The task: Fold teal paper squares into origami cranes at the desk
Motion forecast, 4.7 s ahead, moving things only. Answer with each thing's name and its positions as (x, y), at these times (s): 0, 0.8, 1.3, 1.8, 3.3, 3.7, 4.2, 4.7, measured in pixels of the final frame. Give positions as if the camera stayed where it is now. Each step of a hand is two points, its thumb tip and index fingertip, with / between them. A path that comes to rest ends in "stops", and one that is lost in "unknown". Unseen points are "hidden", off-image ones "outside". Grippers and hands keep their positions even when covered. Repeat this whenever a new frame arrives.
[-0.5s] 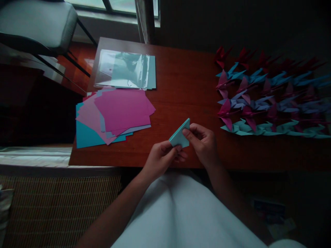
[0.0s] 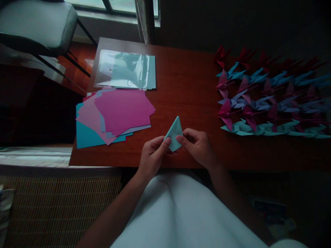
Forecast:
light teal folded origami paper: (175, 135) (176, 132) (175, 132) (172, 133) (175, 135) (182, 139) (191, 134) (187, 133)
left hand: (172, 139)/(177, 148) (179, 141)/(178, 142) (178, 142)/(177, 142) (174, 137)/(175, 136) (178, 139)/(178, 139) (185, 146)/(180, 149) (185, 147)/(184, 151) (179, 150)/(180, 130)
right hand: (175, 138)/(181, 145) (180, 135)/(179, 125) (182, 134)/(182, 133) (181, 142)/(172, 140) (180, 136)/(182, 143) (182, 133)/(184, 139) (192, 127)/(194, 134) (189, 128)/(191, 136)

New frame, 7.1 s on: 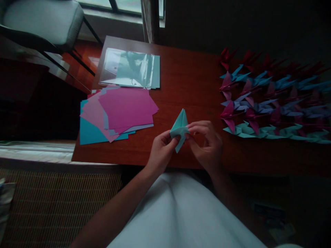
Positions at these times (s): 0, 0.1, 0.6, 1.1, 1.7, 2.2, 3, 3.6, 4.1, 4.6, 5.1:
light teal folded origami paper: (180, 130) (180, 129) (176, 130) (176, 130) (179, 130) (180, 130) (189, 137) (181, 134) (181, 132) stops
left hand: (184, 136)/(185, 134) (183, 135)/(185, 134) (172, 131)/(175, 135) (177, 132)/(180, 132) (176, 131)/(181, 136) (180, 135)/(183, 138) (185, 145)/(183, 147) (170, 136)/(171, 131) (173, 144)/(180, 133) (174, 146)/(180, 135) (175, 144)/(179, 136)
right hand: (188, 135)/(187, 132) (187, 137)/(187, 132) (184, 144)/(174, 143) (190, 133)/(188, 127) (181, 133)/(181, 130) (187, 133)/(187, 135) (187, 134)/(188, 138) (190, 128)/(190, 130) (191, 128)/(189, 128) (188, 137)/(181, 135) (187, 141)/(182, 138)

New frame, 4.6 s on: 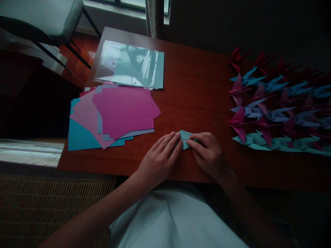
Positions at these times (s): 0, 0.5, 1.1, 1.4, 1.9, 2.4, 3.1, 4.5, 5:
left hand: (176, 155)/(183, 142) (179, 153)/(183, 143) (178, 154)/(183, 146) (178, 149)/(182, 144) (180, 144)/(182, 143) (181, 143)/(183, 143) (182, 142)/(182, 143) (181, 143)/(181, 142) (173, 144)/(182, 140)

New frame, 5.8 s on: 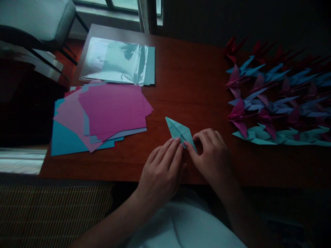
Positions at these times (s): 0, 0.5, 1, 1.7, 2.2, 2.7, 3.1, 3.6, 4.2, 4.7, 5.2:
light teal folded origami paper: (182, 134) (182, 137) (179, 138) (179, 138) (178, 137) (178, 137) (179, 136) (178, 136) (179, 139) stops
left hand: (182, 164)/(185, 146) (175, 152)/(180, 143) (173, 153)/(179, 146) (174, 148)/(177, 144) (174, 145)/(177, 144) (174, 144)/(177, 144) (175, 144)/(177, 144) (176, 143)/(177, 143) (174, 144)/(177, 143) (165, 149)/(175, 144) (165, 156)/(174, 147)
right hand: (187, 142)/(193, 143) (190, 150)/(184, 147) (186, 148)/(181, 147) (185, 144)/(182, 146) (184, 142)/(182, 143) (184, 142)/(182, 143) (183, 142)/(182, 144) (183, 143)/(182, 143) (191, 143)/(182, 142) (194, 141)/(189, 136) (188, 146)/(182, 137)

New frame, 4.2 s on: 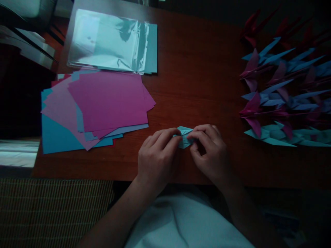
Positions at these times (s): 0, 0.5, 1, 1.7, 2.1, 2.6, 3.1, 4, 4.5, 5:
light teal folded origami paper: (184, 136) (185, 137) (183, 139) (188, 147) (187, 139) (185, 135) (187, 135) (187, 132) stops
left hand: (179, 143)/(182, 141) (169, 148)/(181, 143) (169, 156)/(179, 147) (168, 149)/(175, 138) (172, 139)/(175, 130) (177, 144)/(183, 134) (181, 152)/(185, 143) (181, 144)/(184, 140) (183, 141)/(185, 141) (184, 139)/(184, 140)
right hand: (197, 142)/(188, 141) (201, 140)/(196, 134) (194, 145)/(188, 136) (203, 139)/(195, 136) (206, 137)/(204, 130) (192, 143)/(187, 134) (193, 147)/(190, 141) (192, 143)/(189, 143) (193, 140)/(191, 142) (192, 139)/(191, 141)

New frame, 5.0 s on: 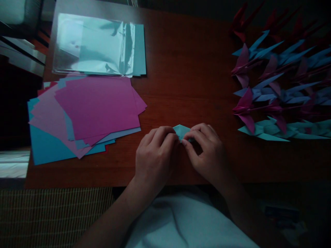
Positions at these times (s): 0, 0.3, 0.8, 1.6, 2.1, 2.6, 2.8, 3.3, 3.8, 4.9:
light teal folded origami paper: (180, 132) (180, 132) (180, 132) (180, 132) (181, 133) (181, 132) (181, 133) (180, 135) (179, 133) (182, 140)
left hand: (177, 141)/(177, 142) (177, 140)/(178, 141) (178, 140)/(178, 141) (177, 140)/(177, 141) (177, 140)/(177, 141) (177, 140)/(177, 141) (175, 141)/(178, 139) (163, 153)/(178, 143) (178, 165)/(182, 147) (173, 161)/(178, 145)
right hand: (186, 140)/(185, 143) (187, 139)/(185, 143) (186, 140)/(185, 142) (187, 140)/(185, 143) (195, 141)/(185, 139) (186, 139)/(185, 141) (186, 139)/(184, 141) (186, 139)/(184, 141) (187, 143)/(182, 129) (186, 166)/(178, 153)

